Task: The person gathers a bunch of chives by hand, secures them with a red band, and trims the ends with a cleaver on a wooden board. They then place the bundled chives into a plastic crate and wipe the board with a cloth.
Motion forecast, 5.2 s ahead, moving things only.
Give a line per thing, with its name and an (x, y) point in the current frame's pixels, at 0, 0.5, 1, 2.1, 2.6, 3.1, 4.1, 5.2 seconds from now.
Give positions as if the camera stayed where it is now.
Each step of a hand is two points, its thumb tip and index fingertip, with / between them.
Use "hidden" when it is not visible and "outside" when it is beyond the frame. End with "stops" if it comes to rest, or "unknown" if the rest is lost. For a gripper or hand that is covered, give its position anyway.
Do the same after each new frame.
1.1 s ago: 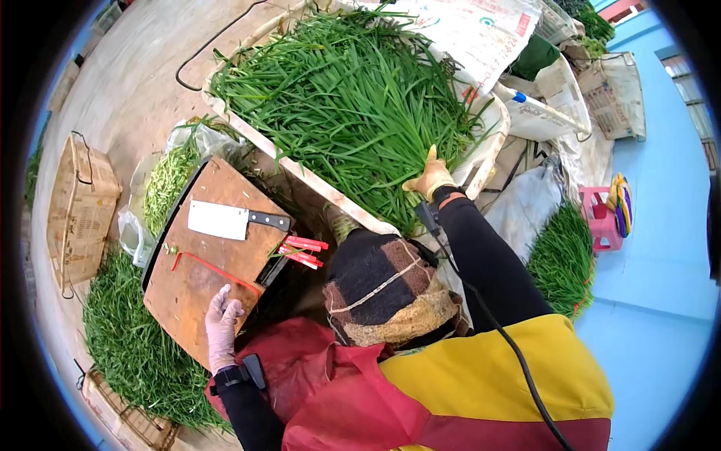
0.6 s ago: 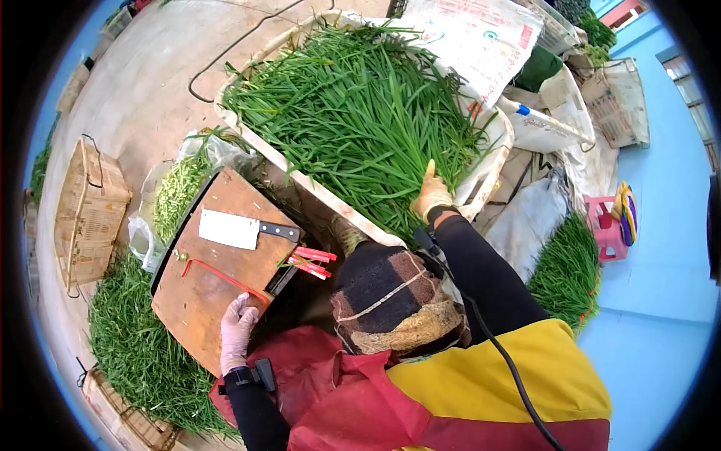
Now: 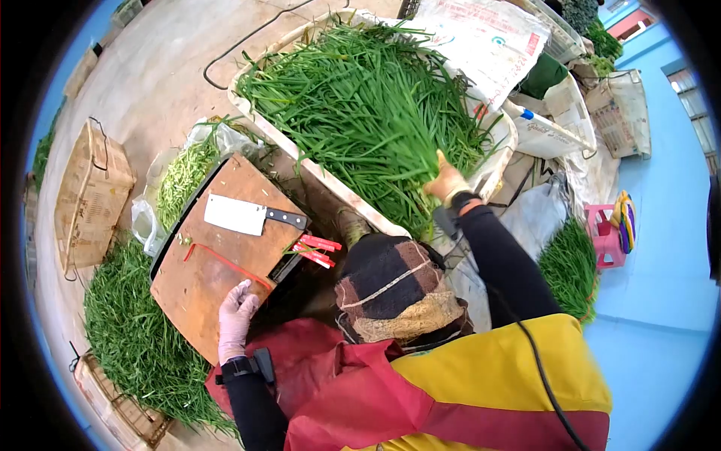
bunch of green chives: (408, 138) (410, 158) (428, 175) (428, 175) (410, 149) (422, 125) (410, 138) (546, 89)
left hand: (254, 294)/(250, 282) (375, 365)/(372, 361) (379, 394)/(370, 391) (398, 384)/(401, 377) (338, 353)/(337, 343) (327, 340)/(326, 330) (417, 199)/(413, 185) (307, 192)/(312, 181)
right hand: (428, 184)/(445, 146) (428, 195)/(448, 151) (482, 270)/(480, 262) (462, 214)/(474, 172) (409, 204)/(444, 155) (438, 164)/(455, 133) (407, 172)/(406, 164) (534, 227)/(511, 168)

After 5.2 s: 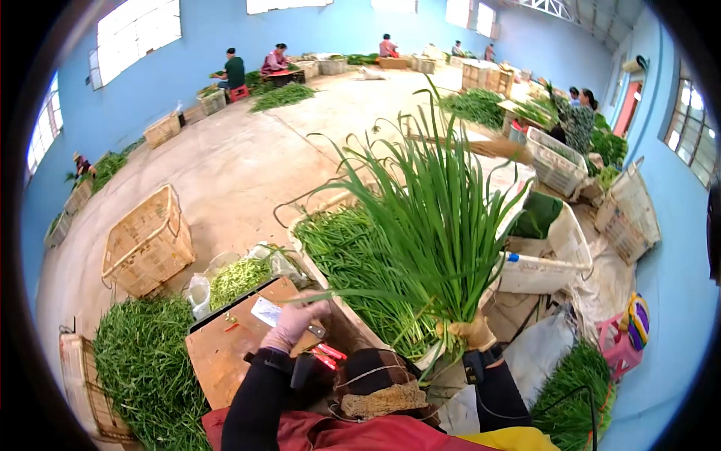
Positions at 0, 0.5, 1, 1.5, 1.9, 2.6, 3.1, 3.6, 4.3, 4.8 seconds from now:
bunch of green chives: (442, 242) (365, 306) (304, 386) (271, 449) outside outside outside outside stops
left hand: (324, 298)/(328, 295) (203, 211)/(221, 218) (162, 322)/(177, 322) (137, 402)/(152, 394) (132, 407)/(142, 409) (106, 432)/(114, 431) unknown
right hand: (452, 326)/(445, 295) (419, 395)/(409, 361) (398, 437)/(376, 408) outside outside/(326, 450) outside/(317, 449) outside/(323, 446) outside/(327, 445) outside/(320, 449) outside/(327, 445)

